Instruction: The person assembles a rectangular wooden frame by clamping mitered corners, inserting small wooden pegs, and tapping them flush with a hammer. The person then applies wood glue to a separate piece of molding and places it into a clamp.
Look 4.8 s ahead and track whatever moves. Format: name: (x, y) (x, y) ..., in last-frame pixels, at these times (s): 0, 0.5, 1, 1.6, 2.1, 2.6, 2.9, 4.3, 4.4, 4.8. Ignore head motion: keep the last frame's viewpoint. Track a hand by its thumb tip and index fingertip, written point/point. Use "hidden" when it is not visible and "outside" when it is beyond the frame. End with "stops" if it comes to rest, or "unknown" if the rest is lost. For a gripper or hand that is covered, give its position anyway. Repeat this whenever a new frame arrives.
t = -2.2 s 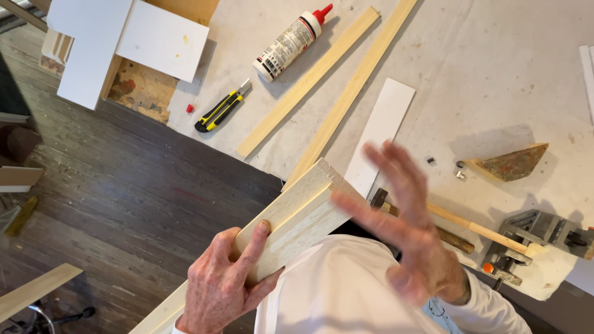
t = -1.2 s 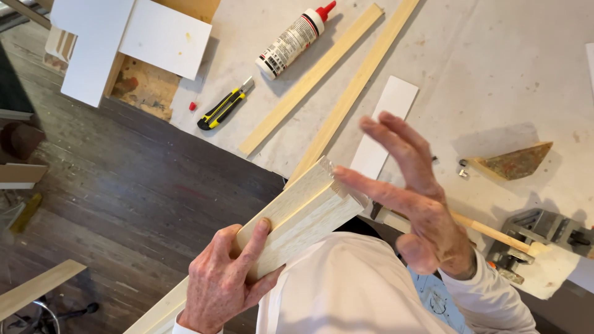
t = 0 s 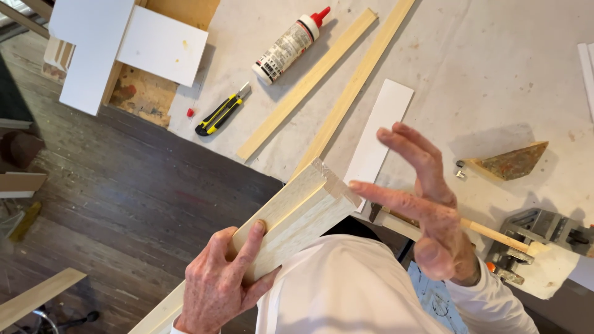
right hand: (430, 248)/(357, 190) (449, 259)/(367, 209) (424, 275)/(349, 186) (385, 271)/(327, 200) (391, 236)/(324, 169) (419, 287)/(329, 205) (400, 269)/(326, 204) (430, 207)/(349, 186) (439, 215)/(353, 183) (408, 274)/(351, 189)

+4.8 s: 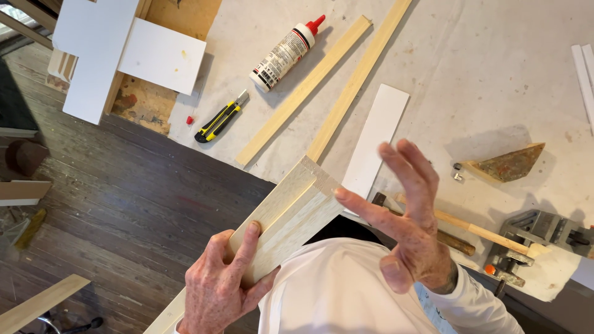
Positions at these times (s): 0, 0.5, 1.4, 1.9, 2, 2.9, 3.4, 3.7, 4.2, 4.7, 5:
long wooden molding: (263, 217) (262, 218) (267, 218) (268, 218) (263, 223) (263, 227) (271, 232) (274, 232) (306, 248) (326, 270) (247, 304)
short wooden molding: (285, 235) (285, 236) (290, 235) (290, 236) (286, 242) (287, 250) (295, 259) (299, 258) (333, 275) (344, 292) (262, 325)
left hand: (275, 271)/(254, 229) (276, 270)/(254, 227) (278, 271)/(259, 227) (277, 276)/(256, 230) (275, 277)/(254, 230) (275, 288)/(252, 235) (284, 298)/(263, 241) (288, 300)/(269, 242) (317, 317)/(298, 257) (328, 321)/(330, 270) (368, 328)/outside
right hand: (399, 279)/(345, 196) (416, 286)/(349, 199) (373, 264)/(329, 187) (398, 291)/(339, 195) (426, 275)/(350, 190) (395, 264)/(338, 200) (422, 194)/(346, 180) (406, 232)/(340, 188) (465, 218)/(402, 222) (520, 293)/(470, 227) (401, 310)/(367, 230)

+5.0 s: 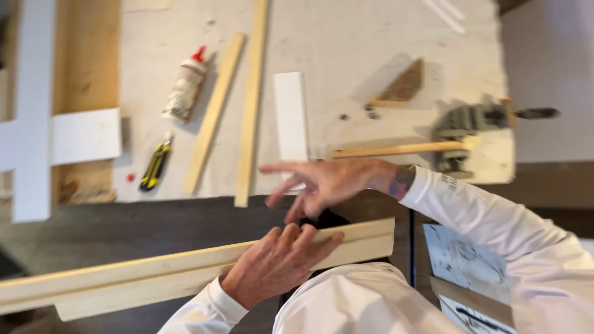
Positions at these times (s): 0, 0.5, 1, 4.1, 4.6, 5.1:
long wooden molding: (176, 266) (281, 108) outside (472, 79) stops
short wooden molding: (200, 281) (317, 168) (437, 82) (369, 144) stops
yellow and black utility knife: (157, 164) (157, 164) (157, 164) hidden (442, 217) (504, 187)
left hand: (308, 250)/(341, 232) (393, 232)/(439, 235) (500, 129)/(516, 126) unknown
right hand: (305, 209)/(260, 164) (354, 190)/(342, 107) (452, 68)/(439, 31) (512, 203)/(506, 194) (484, 184)/(477, 172) (500, 146)/(512, 143)

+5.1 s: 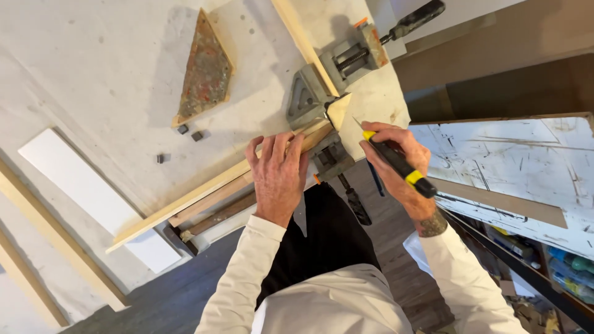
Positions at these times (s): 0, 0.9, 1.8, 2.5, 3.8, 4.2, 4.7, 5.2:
yellow and black utility knife: (397, 162) (362, 166) (363, 153) (368, 151) (259, 240) outside (56, 296) (55, 292)
left hand: (302, 155)/(300, 135) (309, 154)/(298, 143) (307, 157)/(294, 143) (307, 157)/(295, 145) (141, 317)/(143, 324) outside outside (201, 196)/(190, 185)
right hand: (362, 140)/(373, 135) (330, 128)/(332, 124) (334, 142)/(326, 126) (335, 137)/(330, 125) (231, 271)/(228, 254) outside (54, 290)/(36, 302) outside

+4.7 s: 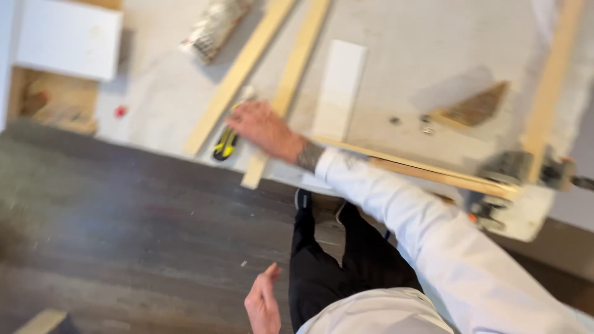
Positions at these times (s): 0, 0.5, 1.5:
long wooden molding: (551, 83) (551, 83) (558, 118)
paint-stained triangular wooden block: (475, 107) (475, 107) (535, 162)
left hand: (265, 281)/(277, 267) (456, 166)/(457, 154) (526, 166)/(517, 150)
right hand: (248, 130)/(235, 125) outside (558, 99)/(561, 97)

